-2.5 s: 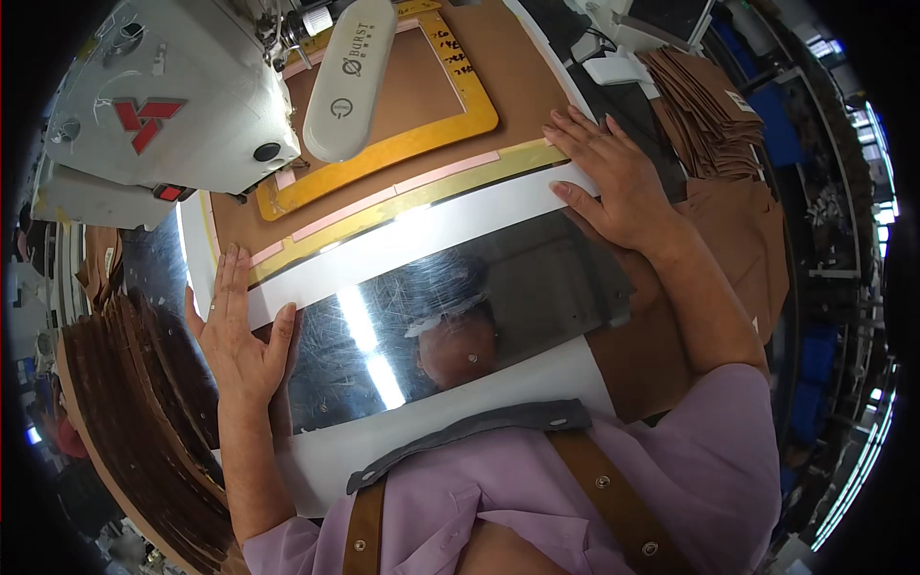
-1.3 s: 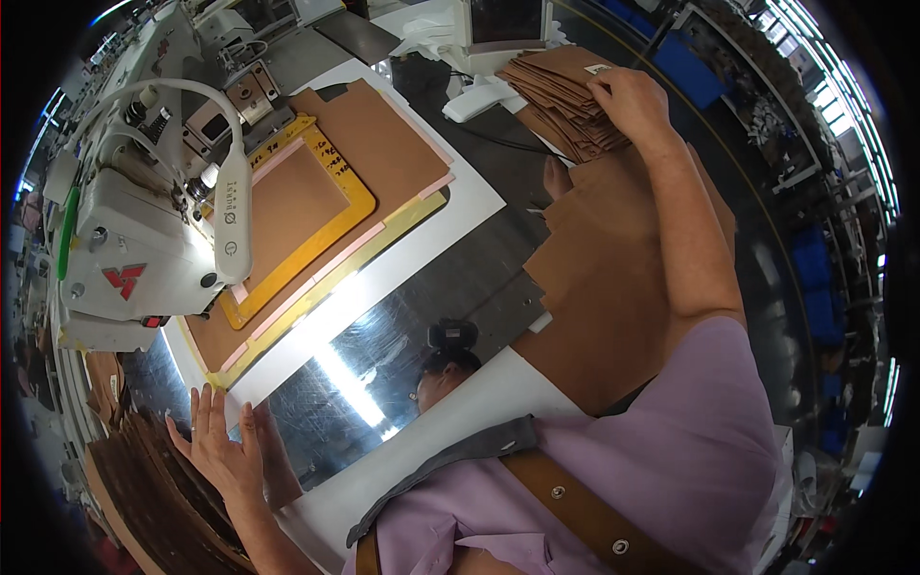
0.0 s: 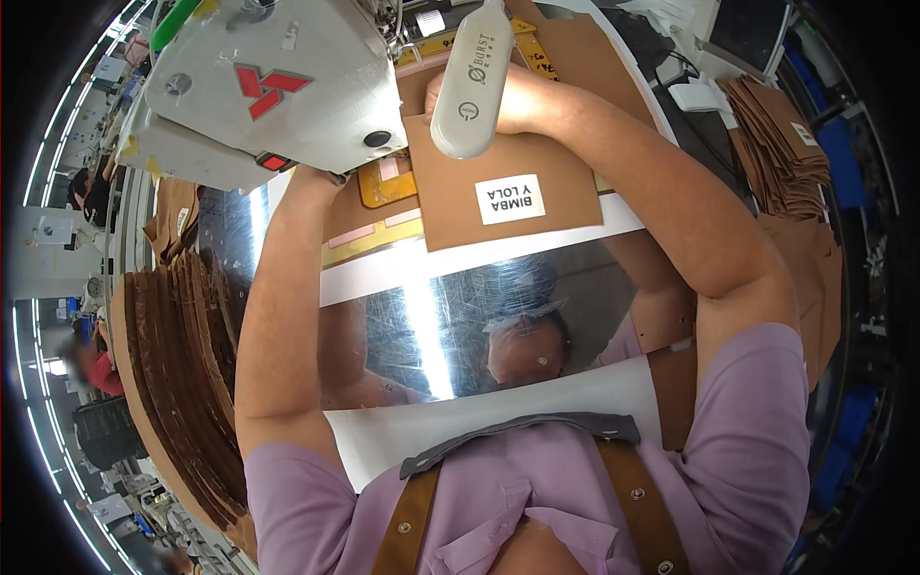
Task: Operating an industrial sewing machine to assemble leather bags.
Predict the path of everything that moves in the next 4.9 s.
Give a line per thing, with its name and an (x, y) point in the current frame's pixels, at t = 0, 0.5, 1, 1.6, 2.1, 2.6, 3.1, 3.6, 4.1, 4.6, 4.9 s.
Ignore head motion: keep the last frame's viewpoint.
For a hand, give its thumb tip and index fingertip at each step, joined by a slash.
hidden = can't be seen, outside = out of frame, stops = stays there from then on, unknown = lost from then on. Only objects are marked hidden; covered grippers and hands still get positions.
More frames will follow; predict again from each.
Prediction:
large brown fabric panel: (575, 79) (575, 79) (575, 79) (575, 79) (575, 79) (575, 79) (575, 79) (451, 185) (460, 186) stops
brown pocket piece with white label: (503, 175) (488, 145) (487, 113) (486, 108) (483, 106) (510, 65) (433, 142) (443, 133) (455, 122) (463, 122) (446, 127)
right hand: (434, 119)/(437, 114) (508, 83)/(512, 76) (510, 50)/(517, 44) (522, 44)/(529, 50) (515, 45)/(520, 39) (404, 110)/(405, 94) (408, 109)/(415, 86) (399, 119)/(401, 90) (415, 109)/(411, 79) (407, 127)/(399, 89) (416, 138)/(405, 87)

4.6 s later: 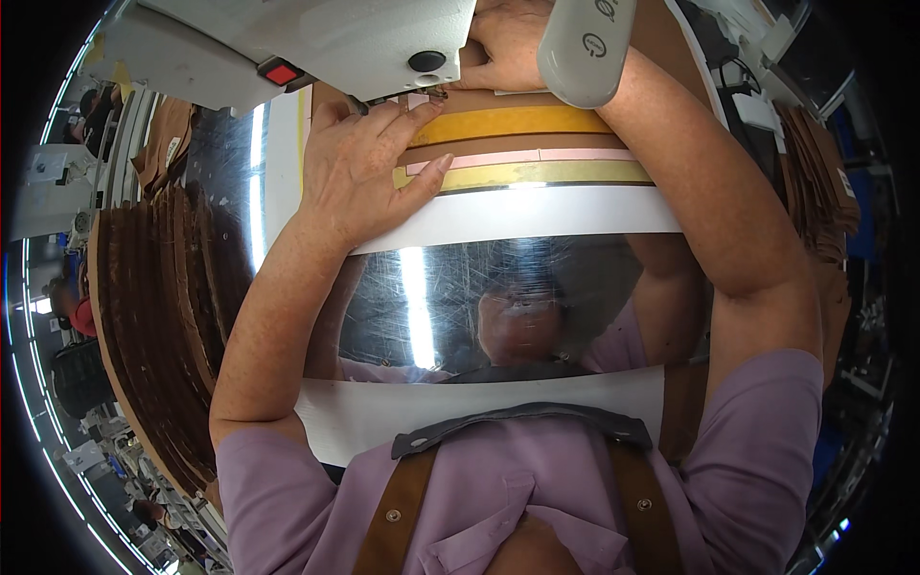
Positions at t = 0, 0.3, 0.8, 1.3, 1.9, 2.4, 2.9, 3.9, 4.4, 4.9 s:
large brown fabric panel: (496, 142) (483, 146) (497, 145) (529, 139) (540, 141) (513, 140) (509, 142) (503, 140) (506, 138) (507, 128)
brown pocket piece with white label: (510, 72) (494, 72) (498, 72) (513, 71) (500, 66) (514, 81) (504, 83) (510, 69) (518, 63) (517, 49)
left hand: (433, 158)/(434, 107) (446, 159)/(433, 106) (498, 191)/(476, 118) (482, 180)/(450, 116) (480, 178)/(443, 107) (476, 180)/(442, 113) (484, 180)/(448, 111) (522, 185)/(465, 109) (516, 179)/(464, 106) (517, 173)/(459, 105)
right hand: (436, 68)/(432, 27) (444, 82)/(439, 26) (449, 71)/(441, 17) (429, 78)/(429, 30) (430, 80)/(426, 36) (432, 68)/(421, 33) (433, 63)/(425, 41) (453, 72)/(445, 38) (462, 86)/(458, 42) (465, 77)/(458, 42)

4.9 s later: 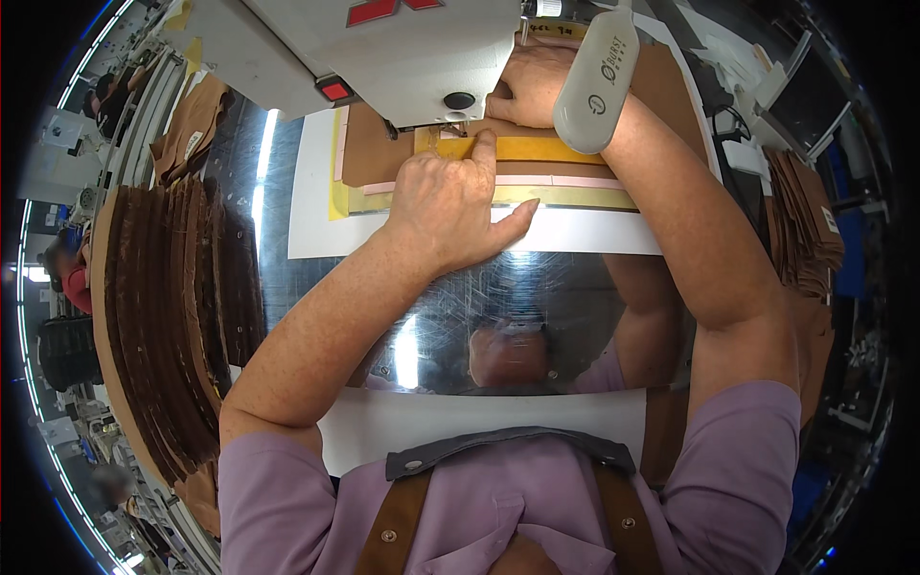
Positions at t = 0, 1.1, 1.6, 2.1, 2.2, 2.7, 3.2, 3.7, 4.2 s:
large brown fabric panel: (517, 165) (511, 182) (514, 205) (516, 223) (517, 223) (530, 212) (525, 213) (523, 211) (510, 212)
brown pocket piece with white label: (532, 93) (538, 147) (541, 185) (543, 208) (543, 207) (546, 205) (538, 206) (534, 205) (520, 206)
left hand: (522, 207)/(475, 140) (486, 266)/(465, 194) (479, 326)/(470, 238) (479, 336)/(470, 265) (490, 298)/(478, 230) (484, 235)/(473, 160) (483, 231)/(479, 160) (485, 226)/(475, 158) (465, 226)/(459, 159)
right hand: (482, 115)/(479, 81) (492, 145)/(488, 111) (503, 190)/(492, 144) (494, 213)/(484, 157) (494, 214)/(484, 157) (573, 213)/(580, 165) (554, 210)/(571, 147) (547, 206)/(572, 147) (535, 205)/(564, 143)

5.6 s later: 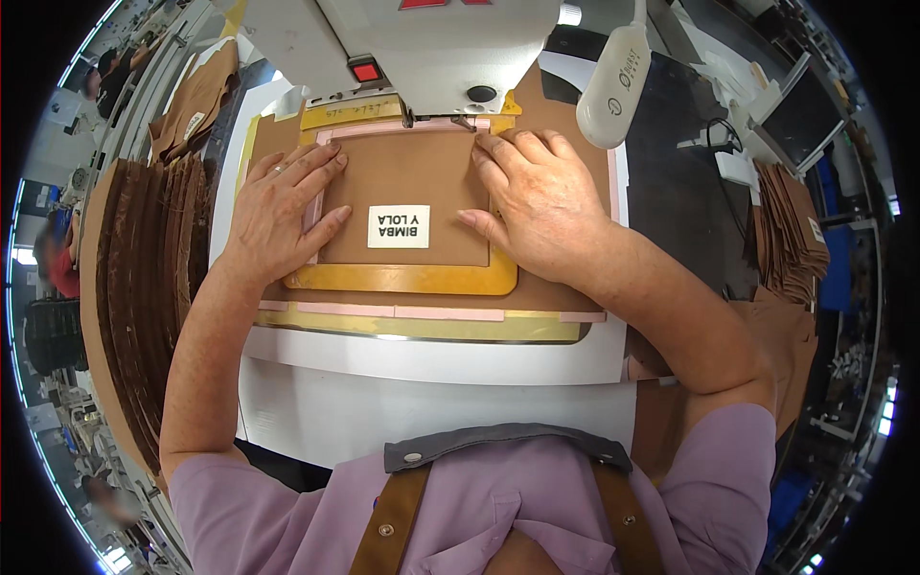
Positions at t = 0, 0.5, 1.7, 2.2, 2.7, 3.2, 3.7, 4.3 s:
large brown fabric panel: (410, 208) (402, 208) (407, 212) (412, 212) (411, 194) (410, 165) (405, 140) (413, 125)
brown pocket piece with white label: (402, 197) (396, 201) (392, 198) (393, 201) (395, 186) (395, 150) (393, 126) (400, 101)
left hand: (339, 208)/(337, 157) (437, 200)/(452, 158) (447, 218)/(469, 145) (453, 217)/(465, 166) (454, 213)/(471, 151) (448, 198)/(456, 148) (440, 193)/(455, 146) (430, 165)/(434, 125)
right hand: (467, 210)/(485, 150) (469, 215)/(474, 162) (494, 271)/(483, 262) (495, 282)/(480, 262) (493, 276)/(480, 246) (487, 232)/(475, 198) (497, 183)/(486, 147) (499, 164)/(490, 125)

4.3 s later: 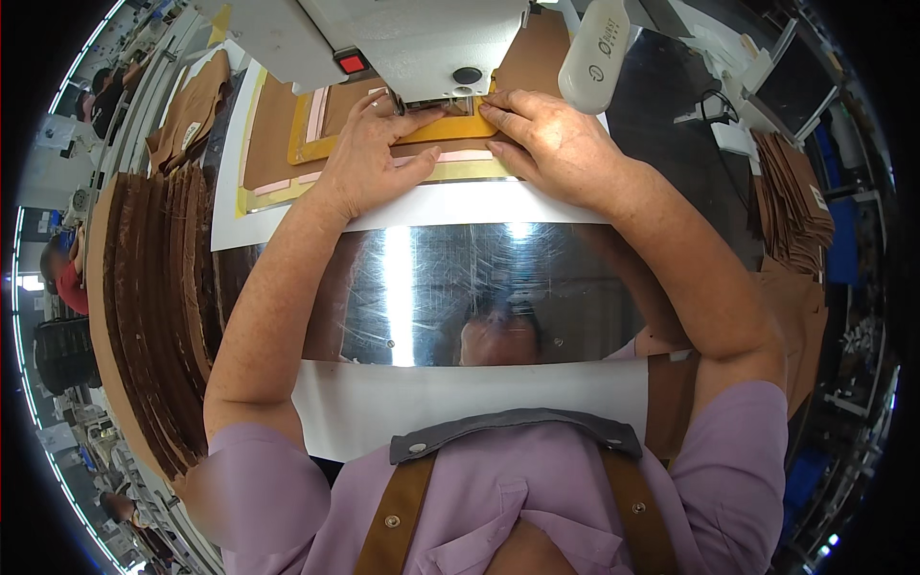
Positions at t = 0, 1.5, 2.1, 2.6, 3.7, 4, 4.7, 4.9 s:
large brown fabric panel: (410, 115) (505, 94) (675, 246) (765, 338) stops
brown pocket piece with white label: (395, 93) (512, 65) (735, 253) (766, 380) stops
small white patch: hidden hidden hidden hidden (722, 116) (623, 135) (551, 157) hidden
left hand: (430, 153)/(431, 114) (368, 144)/(356, 135) (562, 387)/(522, 400) (600, 445)/(589, 431) (402, 249)/(384, 265) (520, 199)/(509, 171) (439, 175)/(419, 145) (515, 236)/(483, 150)
right hand: (499, 148)/(487, 110) (635, 108)/(639, 100) (838, 244)/(838, 221) (833, 362)/(841, 355) (726, 127)/(724, 123) (638, 136)/(634, 125) (543, 229)/(553, 165) (535, 232)/(553, 161)

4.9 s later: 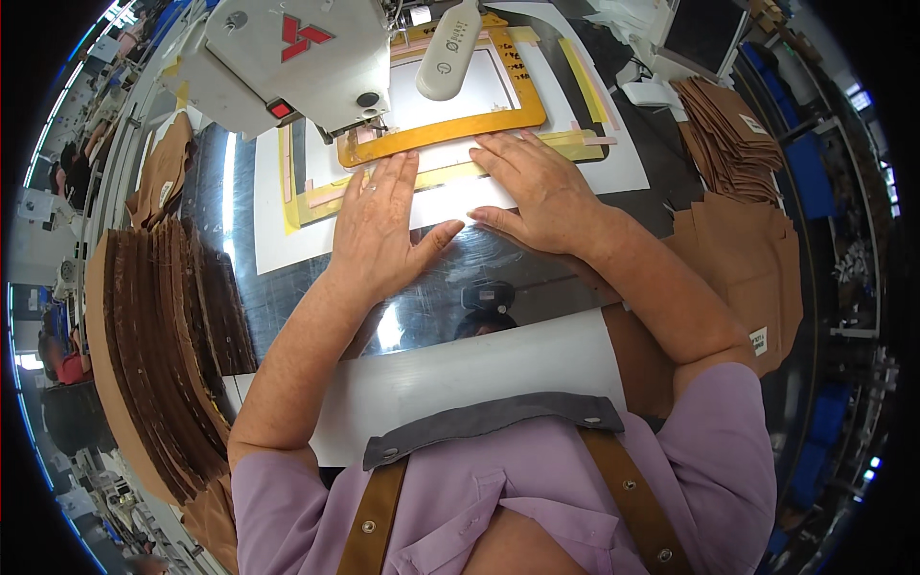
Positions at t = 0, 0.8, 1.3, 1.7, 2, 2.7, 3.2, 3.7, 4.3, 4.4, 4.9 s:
large brown fabric panel: (101, 352) (101, 352) (101, 352) (101, 352) (101, 352) (101, 352) (101, 352) (101, 352) (111, 379) (115, 372) (137, 435)
left hand: (456, 224)/(414, 157) (451, 232)/(404, 158) (451, 221)/(393, 157) (452, 225)/(396, 160) (462, 248)/(414, 162) (466, 245)/(405, 158) (461, 229)/(401, 153) (386, 221)/(318, 175) (110, 294)/(105, 294) (104, 304)/(100, 308) (235, 403)/(228, 351)
right hand: (473, 217)/(478, 153) (478, 207)/(493, 139) (479, 197)/(500, 136) (480, 197)/(498, 135) (482, 195)/(499, 138) (482, 196)/(501, 138) (489, 179)/(518, 128) (542, 135)/(576, 96) (550, 133)/(565, 109) (548, 133)/(563, 111) (525, 148)/(461, 178)

